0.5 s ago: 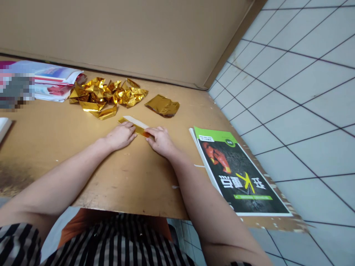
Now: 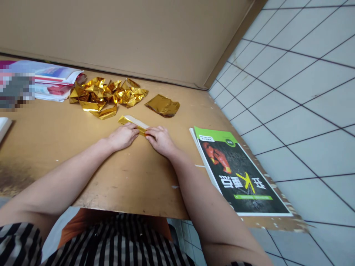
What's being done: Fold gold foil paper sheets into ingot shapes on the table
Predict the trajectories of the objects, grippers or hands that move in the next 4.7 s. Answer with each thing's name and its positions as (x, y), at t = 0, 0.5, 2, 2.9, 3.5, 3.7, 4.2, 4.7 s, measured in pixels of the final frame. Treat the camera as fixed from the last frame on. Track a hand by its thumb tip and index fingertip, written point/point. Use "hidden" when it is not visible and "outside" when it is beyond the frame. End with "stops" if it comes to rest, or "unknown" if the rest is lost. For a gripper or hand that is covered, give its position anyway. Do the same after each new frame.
left hand: (137, 134)/(138, 136) (137, 134)/(141, 135) (139, 135)/(141, 136) (139, 136)/(141, 135) (131, 132)/(134, 132) (127, 132)/(130, 131) (129, 131)/(129, 133) (129, 129)/(132, 132)
right hand: (145, 135)/(140, 135) (147, 131)/(143, 133) (151, 128)/(149, 126) (146, 135)/(142, 129) (151, 132)/(145, 130) (147, 132)/(145, 131) stops

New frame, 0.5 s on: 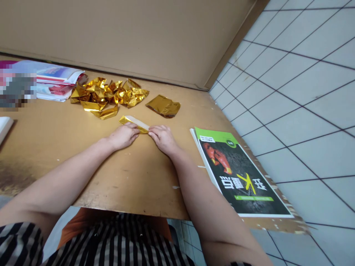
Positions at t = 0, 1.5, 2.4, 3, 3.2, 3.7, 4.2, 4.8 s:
left hand: (138, 134)/(141, 135) (140, 136)/(142, 136) (140, 136)/(142, 136) (131, 133)/(135, 132) (128, 132)/(131, 131) (130, 131)/(129, 134) (129, 129)/(132, 132) (128, 128)/(132, 125)
right hand: (148, 131)/(144, 133) (152, 128)/(150, 126) (147, 135)/(143, 129) (152, 133)/(145, 130) (148, 132)/(145, 131) (148, 131)/(145, 129) (147, 132)/(145, 130) (142, 134)/(142, 132)

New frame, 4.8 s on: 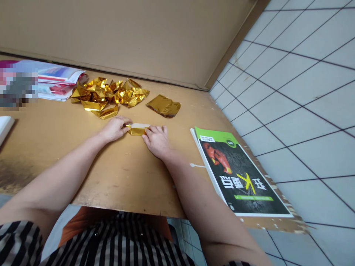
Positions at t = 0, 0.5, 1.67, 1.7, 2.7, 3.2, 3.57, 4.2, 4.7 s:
left hand: (128, 127)/(133, 125) (130, 131)/(131, 132) (131, 132)/(130, 134) (130, 132)/(130, 134) (130, 133)/(130, 132) (126, 127)/(130, 129) stops
right hand: (142, 134)/(142, 132) (141, 135)/(143, 132) (144, 134)/(143, 135) (144, 134)/(143, 135) (148, 133)/(144, 132) (151, 132)/(146, 131) (152, 131)/(145, 131) (148, 131)/(146, 131) (145, 133)/(143, 129)

